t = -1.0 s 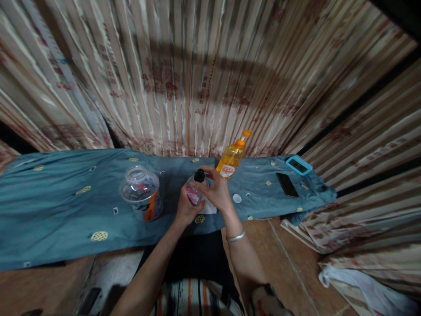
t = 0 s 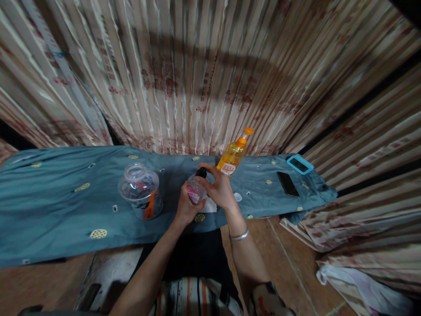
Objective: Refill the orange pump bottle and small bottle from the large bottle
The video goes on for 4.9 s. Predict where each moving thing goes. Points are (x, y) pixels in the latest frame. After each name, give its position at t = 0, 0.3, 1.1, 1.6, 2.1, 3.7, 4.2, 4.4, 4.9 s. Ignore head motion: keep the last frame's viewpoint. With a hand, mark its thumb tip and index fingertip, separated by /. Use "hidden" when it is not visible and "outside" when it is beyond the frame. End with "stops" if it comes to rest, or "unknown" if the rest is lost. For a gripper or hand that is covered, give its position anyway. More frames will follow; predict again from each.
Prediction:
black bottle cap: (201, 173) (203, 171) (221, 165) (218, 190) (219, 189) (219, 189) hidden hidden hidden
large clear bottle with orange label: (142, 192) (142, 192) (142, 192) (142, 192) (142, 192) (216, 234) (238, 222) (237, 217) (235, 208)
left hand: (204, 199)/(192, 184) (204, 200)/(192, 184) (204, 200)/(192, 184) (206, 202)/(188, 179) (198, 218)/(179, 192) unknown
right hand: (195, 176)/(197, 168) (198, 176)/(195, 168) (215, 170)/(216, 163) (214, 192)/(216, 183) (223, 194)/(227, 184) (237, 255)/(218, 245) (253, 247)/(230, 235) (256, 242)/(240, 232) (260, 233)/(253, 226)

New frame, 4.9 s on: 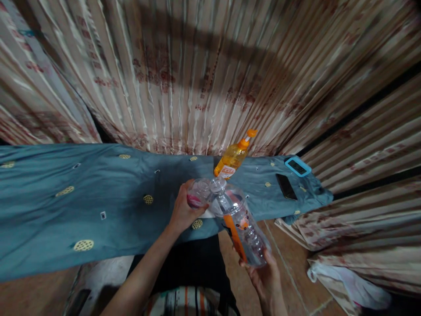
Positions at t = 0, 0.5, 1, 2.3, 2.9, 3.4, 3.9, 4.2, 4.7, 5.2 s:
large clear bottle with orange label: (239, 224) (244, 224) (247, 229) (252, 234) (254, 235) (256, 237) (260, 236) (261, 237) (263, 237) (264, 237)
left hand: (206, 204)/(194, 182) (207, 206)/(195, 185) (209, 208)/(194, 179) (205, 192)/(205, 181) (210, 198)/(205, 181) stops
right hand: (263, 246)/(253, 236) (271, 249)/(262, 238) (277, 255)/(267, 235) (282, 278)/(276, 248) (291, 282)/(283, 243) (293, 282)/(289, 250) (293, 283)/(291, 251) (292, 281)/(291, 252) (294, 283)/(292, 251) (296, 283)/(295, 252)

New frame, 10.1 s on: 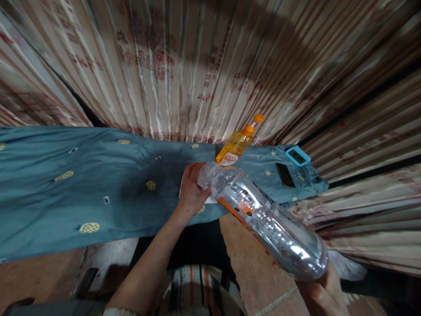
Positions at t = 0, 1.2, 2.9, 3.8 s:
right hand: (300, 280)/(292, 235) (296, 277)/(294, 235) (293, 269)/(296, 235) (294, 275)/(293, 232)

